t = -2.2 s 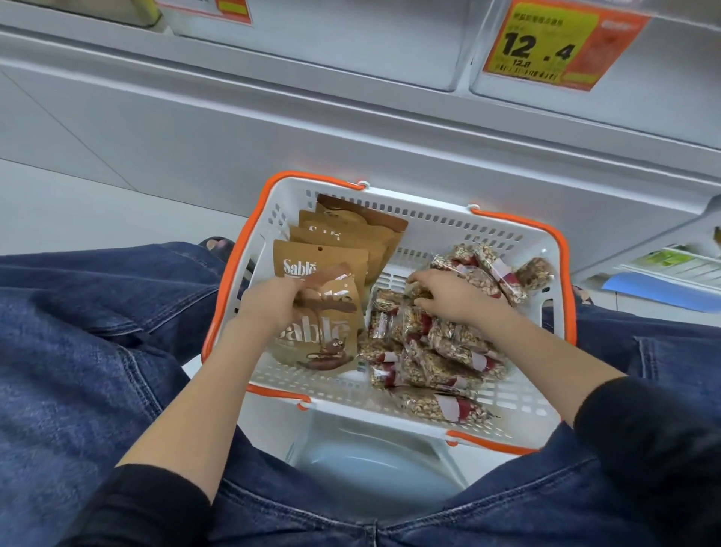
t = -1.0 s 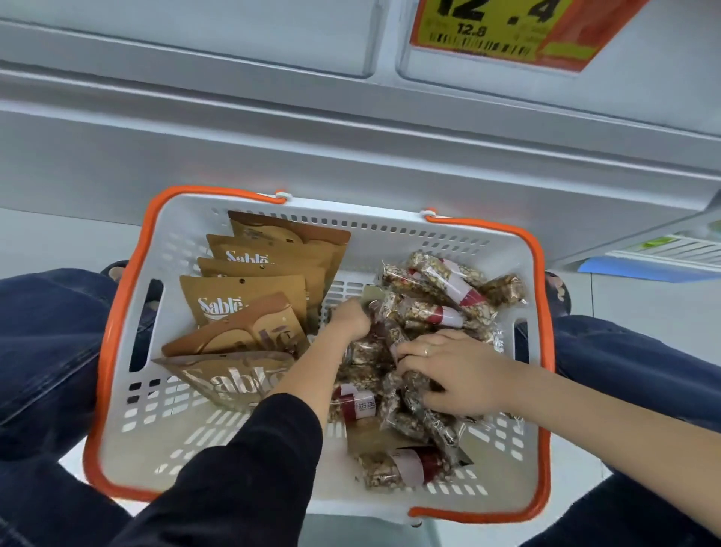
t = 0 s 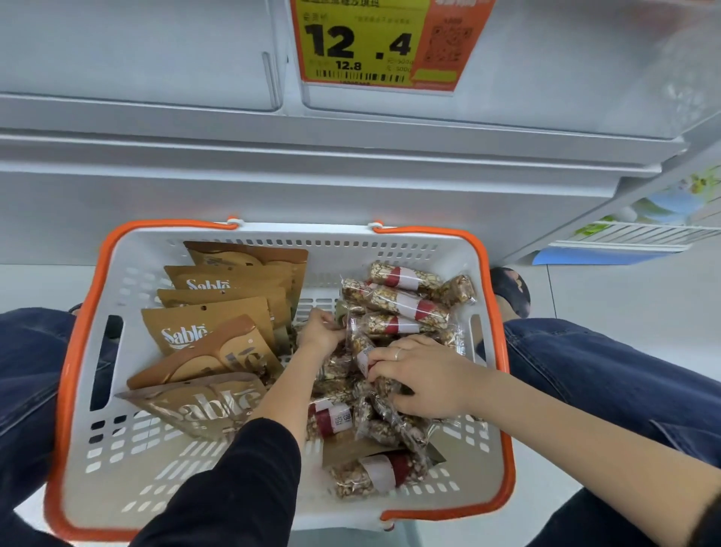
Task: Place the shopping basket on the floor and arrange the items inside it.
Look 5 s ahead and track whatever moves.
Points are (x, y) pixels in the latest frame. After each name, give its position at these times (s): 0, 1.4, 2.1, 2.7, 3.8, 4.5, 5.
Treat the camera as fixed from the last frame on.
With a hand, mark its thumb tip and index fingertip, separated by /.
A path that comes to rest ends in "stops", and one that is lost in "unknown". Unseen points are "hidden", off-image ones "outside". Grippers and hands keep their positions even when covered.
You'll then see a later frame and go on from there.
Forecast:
brown Sable pouch: hidden (257, 351) (139, 503) (213, 497) stops
brown Sable pouch: (355, 449) (355, 449) (355, 449) (355, 449) (355, 449) (377, 439) (397, 405)
pile of wrapped snack bars: (383, 372) (377, 429) (377, 429) (360, 415) (404, 383) (418, 413) (384, 436)
left hand: (347, 335)/(337, 324) (191, 298)/(206, 291) (64, 347)/(58, 370) (291, 344)/(298, 337) (372, 318)/(353, 295) (400, 390)/(415, 337) (377, 466)/(362, 451)
right hand: (387, 394)/(367, 375) (340, 444)/(316, 339) (215, 424)/(206, 417) (389, 352)/(418, 325) (323, 396)/(355, 339) (443, 444)/(420, 414) (439, 453)/(425, 441)

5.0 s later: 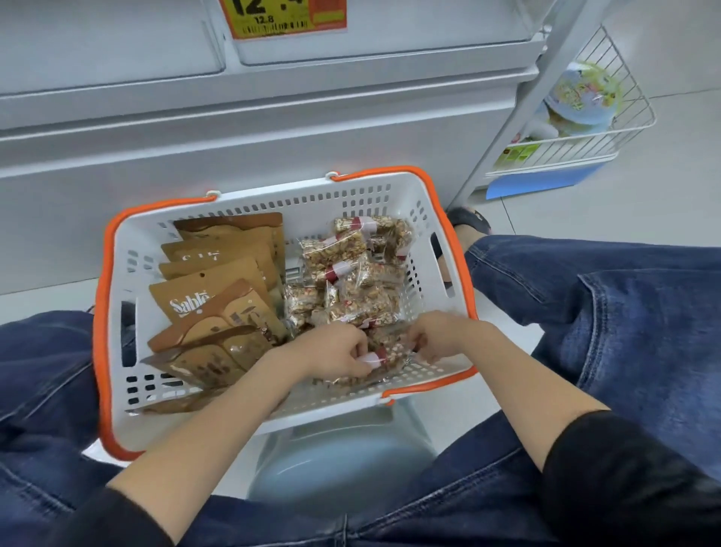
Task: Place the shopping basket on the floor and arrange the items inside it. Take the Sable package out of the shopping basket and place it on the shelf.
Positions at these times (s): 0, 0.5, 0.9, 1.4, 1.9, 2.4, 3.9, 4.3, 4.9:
brown Sable pouch: (389, 338) (385, 305) (383, 216) (207, 249) (151, 291) (146, 290) (146, 290) (153, 284) (164, 280)
pile of wrapped snack bars: (351, 295) (347, 333) (347, 333) (347, 333) (331, 308) (336, 301) (361, 306) (359, 313) (359, 313)
left hand: (371, 367)/(358, 362) (327, 263)/(329, 260) (303, 228)/(336, 253) (204, 224)/(213, 217) (134, 273)/(125, 217) (294, 297)/(285, 265) (298, 319)/(308, 313) (177, 291)/(177, 279) (80, 277)/(81, 291)
right hand: (424, 354)/(412, 350) (444, 253)/(437, 261) (472, 184)/(467, 194) (383, 243)/(378, 248) (354, 264)/(353, 264) (318, 293)/(310, 255) (344, 319)/(311, 294) (237, 258)/(245, 236) (206, 286)/(207, 269)

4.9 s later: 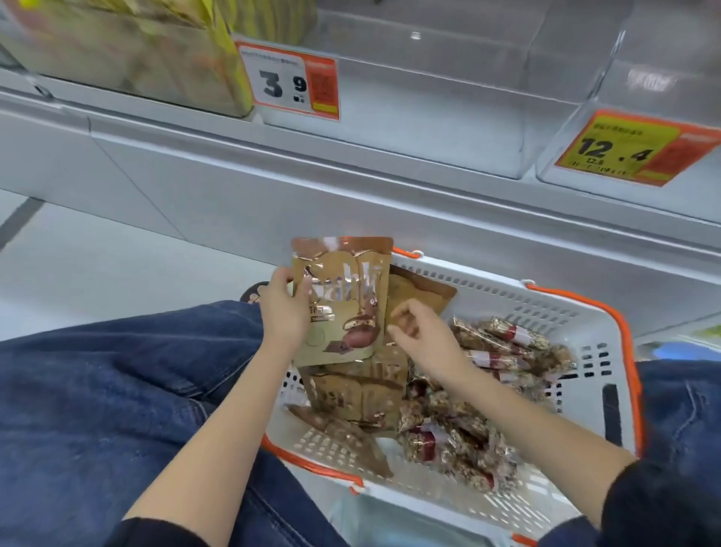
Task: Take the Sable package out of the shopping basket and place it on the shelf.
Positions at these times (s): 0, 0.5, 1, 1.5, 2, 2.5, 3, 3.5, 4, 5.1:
brown Sable pouch: (399, 334) (399, 334) (399, 334) (399, 334) (399, 334) (399, 334) (399, 334) (399, 334) (374, 325) (409, 305)
brown Sable pouch: (377, 363) (400, 351) (537, 188) outside outside outside outside stops
brown Sable pouch: (355, 400) (355, 400) hidden hidden hidden hidden hidden (366, 368) (364, 372) (422, 330)
brown Sable pouch: (340, 299) (356, 241) (503, 38) hidden hidden hidden hidden hidden hidden hidden
left hand: (306, 276)/(302, 288) (312, 223)/(327, 226) (468, 54)/(505, 38) outside (307, 26)/(278, 19) (317, 85)/(300, 23) (321, 126)/(304, 34) (358, 345)/(343, 343) (326, 346)/(329, 318) (380, 283)/(377, 289)
right hand: (387, 327)/(391, 312) (447, 300)/(440, 312) (625, 71)/(601, 87) outside outside outside outside (416, 342)/(430, 323) (397, 332)/(407, 325) (467, 296)/(449, 294)

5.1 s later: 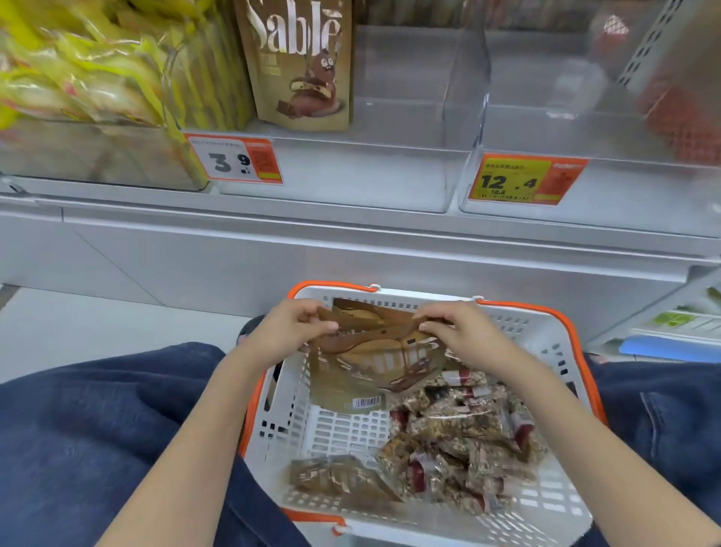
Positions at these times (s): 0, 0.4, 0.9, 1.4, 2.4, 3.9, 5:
pair of brown Sable pouches: (347, 389) (347, 389) (347, 389) (347, 389) (347, 389) (347, 389) (348, 351)
brown Sable pouch: (360, 336) (354, 253) (397, 289) (417, 313) (299, 47) (273, 12) (273, 12)
brown Sable pouch: (383, 359) (487, 307) (429, 282) (436, 317) (307, 69) (265, 101) (265, 101)
left hand: (339, 320)/(338, 326) (354, 247)/(352, 262) (458, 325)/(457, 281) (402, 272)/(355, 222) outside (277, 201)/(269, 152) (327, 357)/(304, 338)
right hand: (420, 320)/(404, 321) (499, 280)/(484, 278) (448, 282)/(424, 300) (445, 298)/(441, 284) outside (388, 84)/(385, 62) (381, 335)/(381, 336)

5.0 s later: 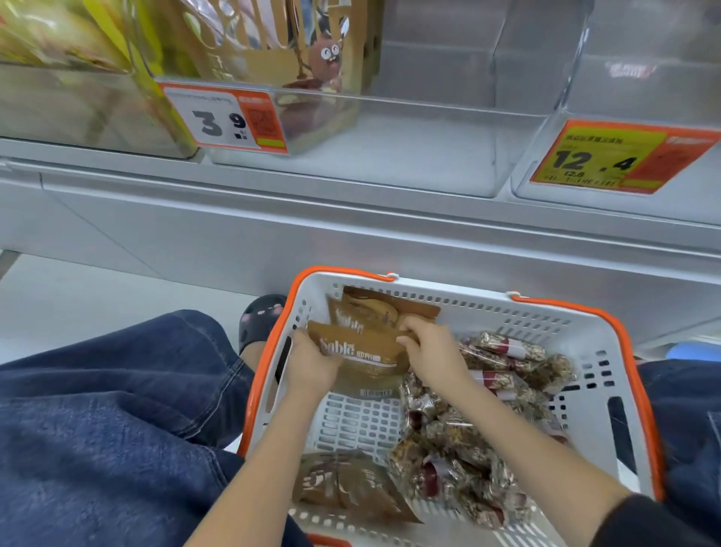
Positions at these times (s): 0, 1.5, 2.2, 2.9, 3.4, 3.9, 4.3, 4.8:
pair of brown Sable pouches: (363, 355) (469, 301) (436, 288) outside outside outside (462, 21) outside
left hand: (338, 355)/(312, 330) (365, 179)/(408, 209) (345, 184)/(367, 214) (328, 108)/(315, 98) (327, 103)/(319, 79) (371, 89)/(371, 52) (364, 123)/(352, 97) (361, 123)/(349, 94)
right hand: (400, 332)/(399, 334) (520, 233)/(511, 220) (536, 192)/(497, 200) outside outside outside outside outside

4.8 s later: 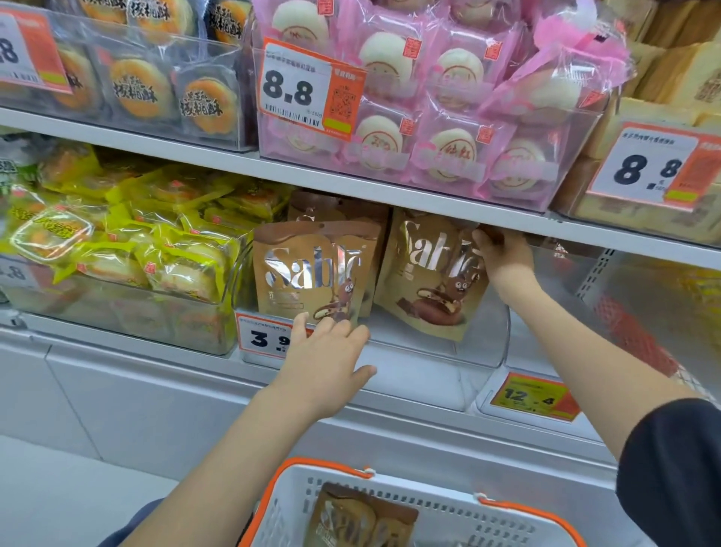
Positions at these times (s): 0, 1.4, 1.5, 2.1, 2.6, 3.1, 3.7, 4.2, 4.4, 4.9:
brown Sable pouch: (360, 521) (360, 521) (360, 521) outside outside outside (453, 414) (425, 233) (395, 317) (411, 303)
pair of brown Sable pouches: (435, 273) (436, 326) stops
brown Sable pouch: hidden hidden hidden outside outside outside (460, 417) (426, 252) (401, 310) (435, 292)
left hand: (377, 355)/(367, 331) (365, 416)/(372, 353) (345, 470)/(348, 418) outside outside (333, 536)/(333, 535) (341, 336)/(348, 342) (336, 286)/(329, 266) (352, 342)/(345, 313) (372, 353)/(369, 320)
right hand: (477, 231)/(480, 228) (495, 398)/(507, 395) (438, 509)/(438, 489) outside/(385, 534) outside outside (495, 355)/(501, 318) (501, 183)/(487, 172) (444, 282)/(437, 272) (461, 290)/(487, 251)

